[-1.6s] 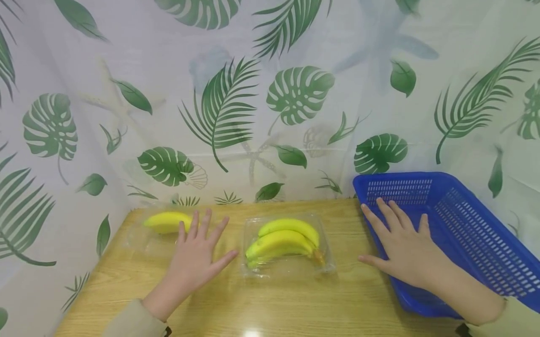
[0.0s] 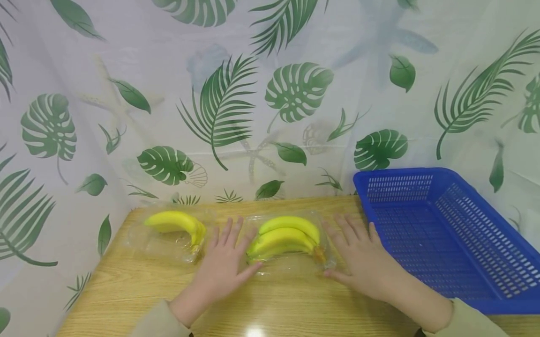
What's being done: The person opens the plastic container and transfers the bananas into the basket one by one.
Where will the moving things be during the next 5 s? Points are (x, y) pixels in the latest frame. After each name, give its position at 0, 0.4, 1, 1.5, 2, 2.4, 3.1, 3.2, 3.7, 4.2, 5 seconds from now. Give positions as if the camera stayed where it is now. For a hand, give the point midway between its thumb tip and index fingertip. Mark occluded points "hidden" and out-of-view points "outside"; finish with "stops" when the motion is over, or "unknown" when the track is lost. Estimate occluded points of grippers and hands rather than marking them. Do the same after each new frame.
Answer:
clear plastic clamshell container: (288, 244) (288, 244) (287, 244) (287, 244) (287, 249) (288, 257) (288, 262) stops
bunch of yellow bananas: (286, 237) (286, 237) (286, 236) (286, 237) (286, 241) (287, 246) (288, 252) stops
left hand: (268, 237) (271, 241) (272, 243) (271, 246) (269, 246) (269, 252) (269, 259) (269, 259) (269, 260) (276, 260) (296, 266)
right hand: (326, 238) (320, 243) (312, 247) (312, 247) (314, 252) (317, 259) (320, 266) (320, 266) (320, 265) (324, 262) (332, 262)

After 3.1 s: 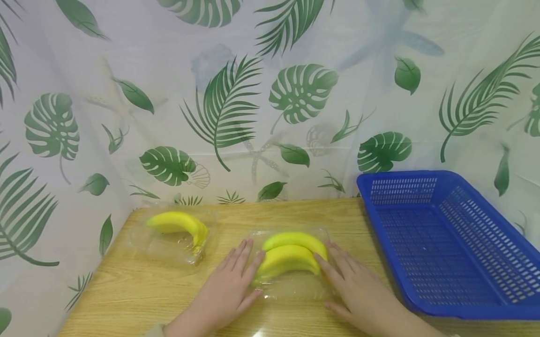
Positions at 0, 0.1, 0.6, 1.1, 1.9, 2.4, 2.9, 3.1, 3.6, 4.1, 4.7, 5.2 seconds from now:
left hand: (271, 261) (271, 261) (271, 262) (279, 262) (299, 268) (309, 271) (318, 273) (324, 275) (333, 276) (340, 277) stops
right hand: (323, 268) (323, 269) (323, 268) (327, 265) (336, 264) (340, 266) (344, 271) (344, 274) (347, 275) stops

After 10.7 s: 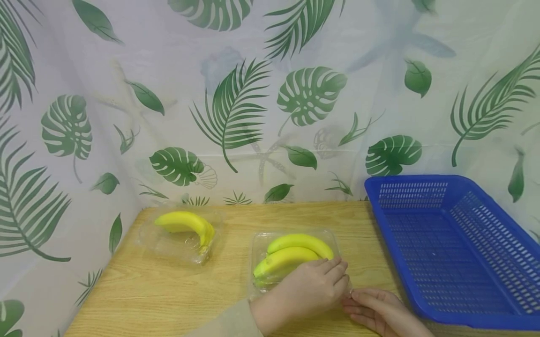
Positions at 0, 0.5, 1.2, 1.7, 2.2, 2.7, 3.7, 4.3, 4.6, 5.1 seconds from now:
left hand: (347, 272) (347, 273) (333, 269) (314, 261) (293, 256) (273, 256) (269, 274) stops
right hand: (349, 284) (346, 288) (337, 295) (326, 300) (315, 302) (298, 306) (278, 294) (273, 293) (271, 291) (269, 291)

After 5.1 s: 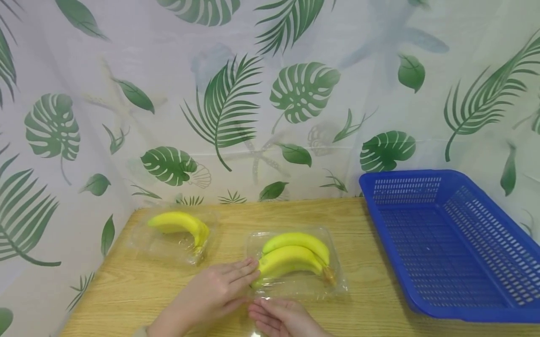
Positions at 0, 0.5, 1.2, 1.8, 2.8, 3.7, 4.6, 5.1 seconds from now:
left hand: (264, 276) (266, 276) (267, 277) (264, 276) (261, 272) (260, 260) (257, 241) (259, 229)

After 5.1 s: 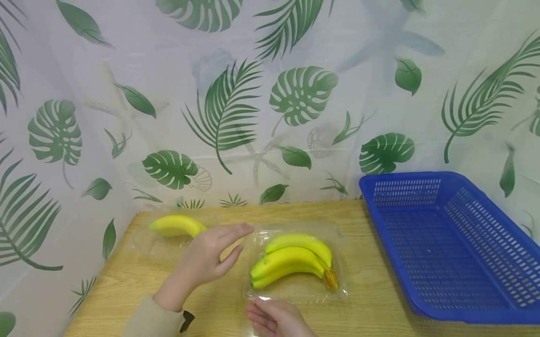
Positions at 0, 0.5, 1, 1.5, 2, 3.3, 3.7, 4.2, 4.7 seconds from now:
left hand: (259, 231) (259, 222) (259, 214) (260, 207) (260, 202) (262, 195) stops
right hand: (262, 289) (261, 289) (261, 289) (262, 289) (261, 291) (262, 288) (272, 272) (284, 250) (296, 237)

